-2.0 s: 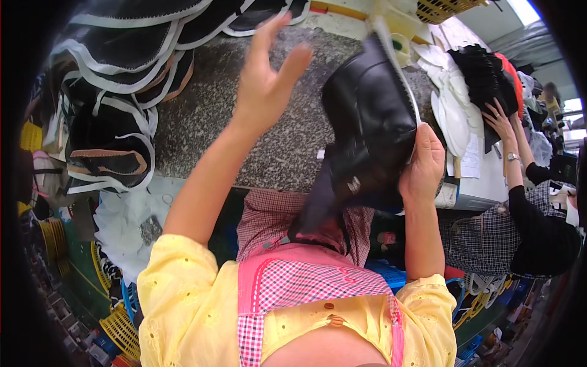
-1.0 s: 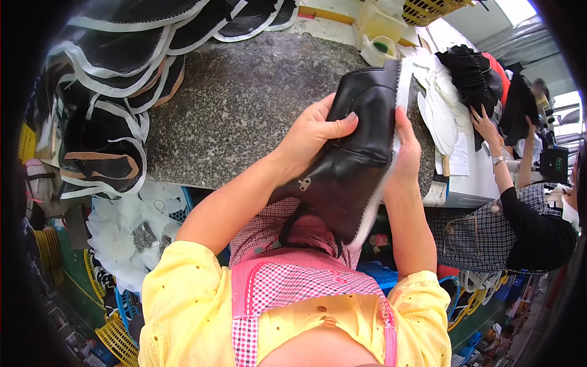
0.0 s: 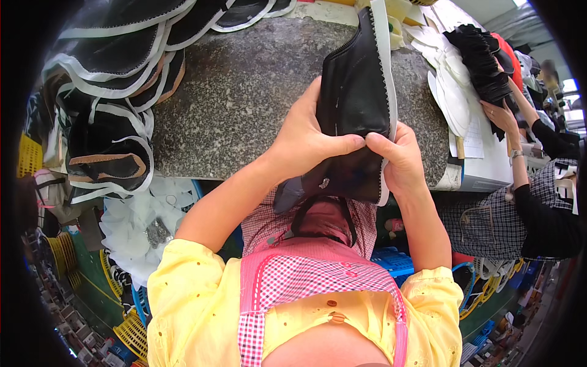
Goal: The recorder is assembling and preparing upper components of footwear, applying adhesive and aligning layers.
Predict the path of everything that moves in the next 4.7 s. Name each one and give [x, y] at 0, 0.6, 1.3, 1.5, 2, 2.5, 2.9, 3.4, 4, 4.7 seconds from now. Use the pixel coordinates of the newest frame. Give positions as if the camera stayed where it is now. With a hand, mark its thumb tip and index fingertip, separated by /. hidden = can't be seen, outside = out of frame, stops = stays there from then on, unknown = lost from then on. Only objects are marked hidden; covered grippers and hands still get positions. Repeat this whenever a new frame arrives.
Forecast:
black boot upper with zipper and white edge: [356, 124] [350, 155] [346, 154] [344, 154] [345, 154] [347, 146] [340, 152] [342, 149] [345, 148] [341, 161]
left hand: [363, 141]/[349, 80] [346, 136]/[347, 114] [347, 132]/[347, 114] [346, 136]/[342, 109] [345, 131]/[339, 110] [353, 149]/[341, 102] [349, 152]/[344, 113] [358, 167]/[345, 107] [358, 149]/[345, 108] [348, 128]/[341, 109]
right hand: [369, 138]/[363, 123] [370, 154]/[358, 137] [365, 152]/[364, 126] [366, 147]/[363, 137] [377, 134]/[360, 131] [363, 157]/[357, 136] [360, 146]/[352, 138] [354, 152]/[350, 138] [371, 143]/[361, 156] [353, 154]/[347, 139]

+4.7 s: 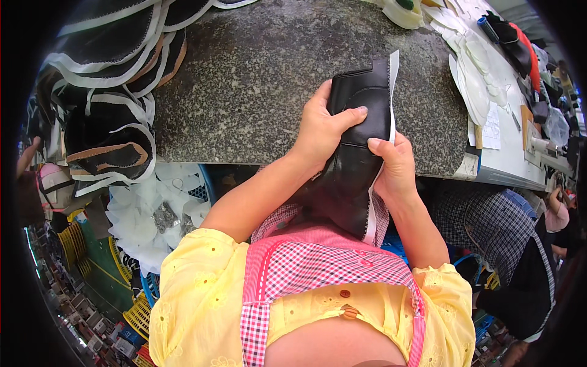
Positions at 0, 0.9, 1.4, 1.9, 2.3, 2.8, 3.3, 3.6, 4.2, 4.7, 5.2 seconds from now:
black boot upper with zipper and white edge: [356, 147] [362, 146] [369, 136] [354, 124] [349, 135] [344, 139] [407, 20] hidden hidden hidden hidden
flat black upper with white oval patch: hidden hidden hidden hidden hidden hidden hidden [269, 89] [279, 100] stops
left hand: [364, 111]/[356, 89] [352, 102]/[362, 102] [354, 104]/[367, 99] [333, 81]/[340, 76] [327, 87]/[352, 91] [322, 83]/[343, 85] outside [312, 160]/[307, 112] [181, 207]/[172, 200] [218, 253]/[205, 231] [142, 254]/[144, 253]
right hand: [370, 140]/[363, 123] [392, 130]/[371, 125] [410, 99]/[384, 102] [373, 135]/[370, 116] [373, 139]/[368, 121] [363, 144]/[360, 118] [456, 107]/[434, 50] [321, 131]/[308, 112] [288, 211]/[272, 200] [228, 190]/[203, 172] [237, 236]/[210, 235]

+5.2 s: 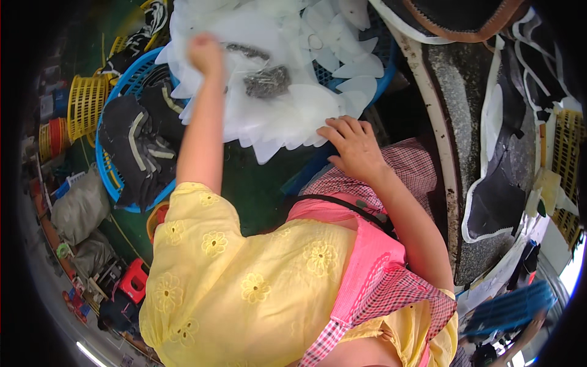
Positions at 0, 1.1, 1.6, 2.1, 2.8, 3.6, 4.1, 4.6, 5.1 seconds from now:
translucent white toe stiffener: hidden [491, 224] [476, 222] [475, 222] [475, 219] [491, 229] [488, 234] stops
left hand: [205, 37]/[208, 39] [489, 212]/[497, 206] [469, 214]/[476, 208] [460, 210]/[470, 204] [439, 221]/[475, 216] [461, 251]/[487, 228] [426, 68]/[431, 56] [156, 93]/[147, 92] [153, 148]/[142, 152]
right hand: [334, 159]/[322, 129] [495, 231]/[501, 225] [480, 225]/[495, 219] [479, 225]/[495, 219] [467, 218]/[498, 208] [525, 225]/[528, 220] [483, 184]/[499, 168] [411, 174]/[410, 148] [450, 164]/[489, 134]

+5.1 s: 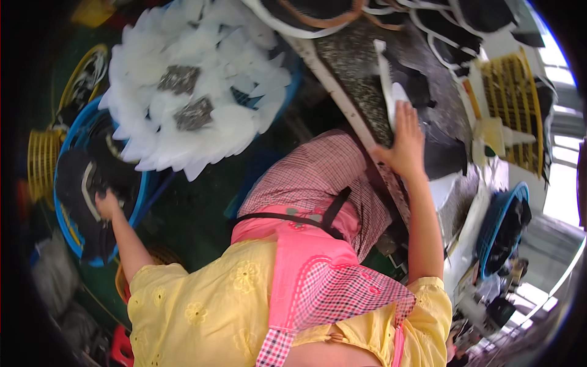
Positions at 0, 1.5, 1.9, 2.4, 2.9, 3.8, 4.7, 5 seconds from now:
flat black upper with white oval patch: [429, 133] [429, 133] [429, 133] [429, 133] [429, 133] [429, 133] [424, 137] [460, 204]
translucent white toe stiffener: [442, 191] [442, 191] [442, 191] [442, 191] [442, 191] hidden [450, 202] [451, 227]
blue basket of dark fabric pieces: [101, 179] [122, 183] [130, 193] [130, 189] [130, 189] [140, 194] [128, 202] [128, 202]
blue basket of white stiffeners: [197, 87] [197, 87] [197, 87] [213, 65] [193, 64] [278, 43] stops
stack of dark gray linings: [84, 193] [84, 193] [84, 193] [84, 193] [84, 193] [84, 193] [33, 235] [34, 134]
left hand: [107, 191]/[97, 196] [184, 208]/[178, 192] [187, 200]/[179, 184] [171, 107]/[153, 106] [133, 99]/[127, 90] [111, 246]/[103, 262] unknown
right hand: [380, 142]/[409, 102] [382, 144]/[373, 108] [344, 145]/[335, 112] [266, 125]/[258, 119] [209, 163]/[180, 134] [297, 98]/[285, 75] [423, 159]/[424, 134] [465, 225]/[466, 206]

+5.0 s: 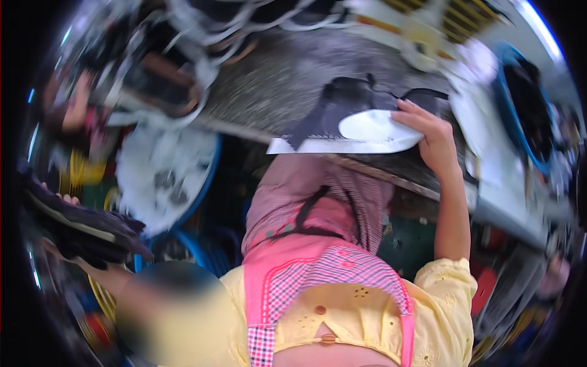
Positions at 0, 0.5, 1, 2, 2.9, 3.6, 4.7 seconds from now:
flat black upper with white oval patch: [385, 119] [543, 108] [489, 134] stops
translucent white toe stiffener: [423, 148] [463, 173] [488, 191] stops
stack of dark gray linings: [83, 229] [325, 36] [330, 87] [344, 80] stops
green glue brush: hidden [427, 51] [420, 43] [391, 48] [386, 33] [356, 3] [373, 83]
left hand: [45, 236]/[49, 188] [304, 43]/[265, 28] [334, 78]/[306, 55] [338, 69]/[337, 60] [329, 70]/[317, 50] [324, 76]/[322, 71] [287, 47]/[292, 47]
right hand: [425, 131]/[399, 113] [547, 145]/[547, 126] [413, 52]/[422, 44] [397, 62]/[394, 61] [407, 50]/[402, 50] [364, 7]/[364, 9] [389, 86]/[380, 86]

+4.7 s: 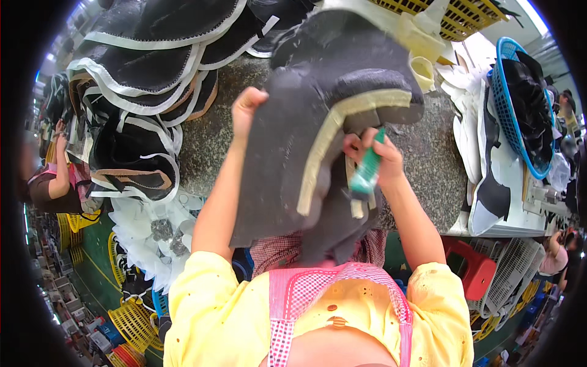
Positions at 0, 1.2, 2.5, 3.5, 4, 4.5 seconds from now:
dark gray lining with beige tape: [307, 128] [193, 133] stops
dark gray lining with beige tape: hidden [332, 138] [336, 152] [326, 136] [75, 161] [114, 169]
green glue brush: [368, 167] [445, 94] [332, 89] [420, 167] [386, 164] [445, 82]
left hand: [254, 98]/[261, 98] [325, 134]/[310, 100] [318, 154]/[311, 130] [304, 119]/[326, 124] unknown
right hand: [384, 142]/[374, 141] [456, 88]/[452, 84] [332, 70]/[334, 71] [431, 142]/[421, 146] [400, 148]/[392, 145] [453, 78]/[454, 73]

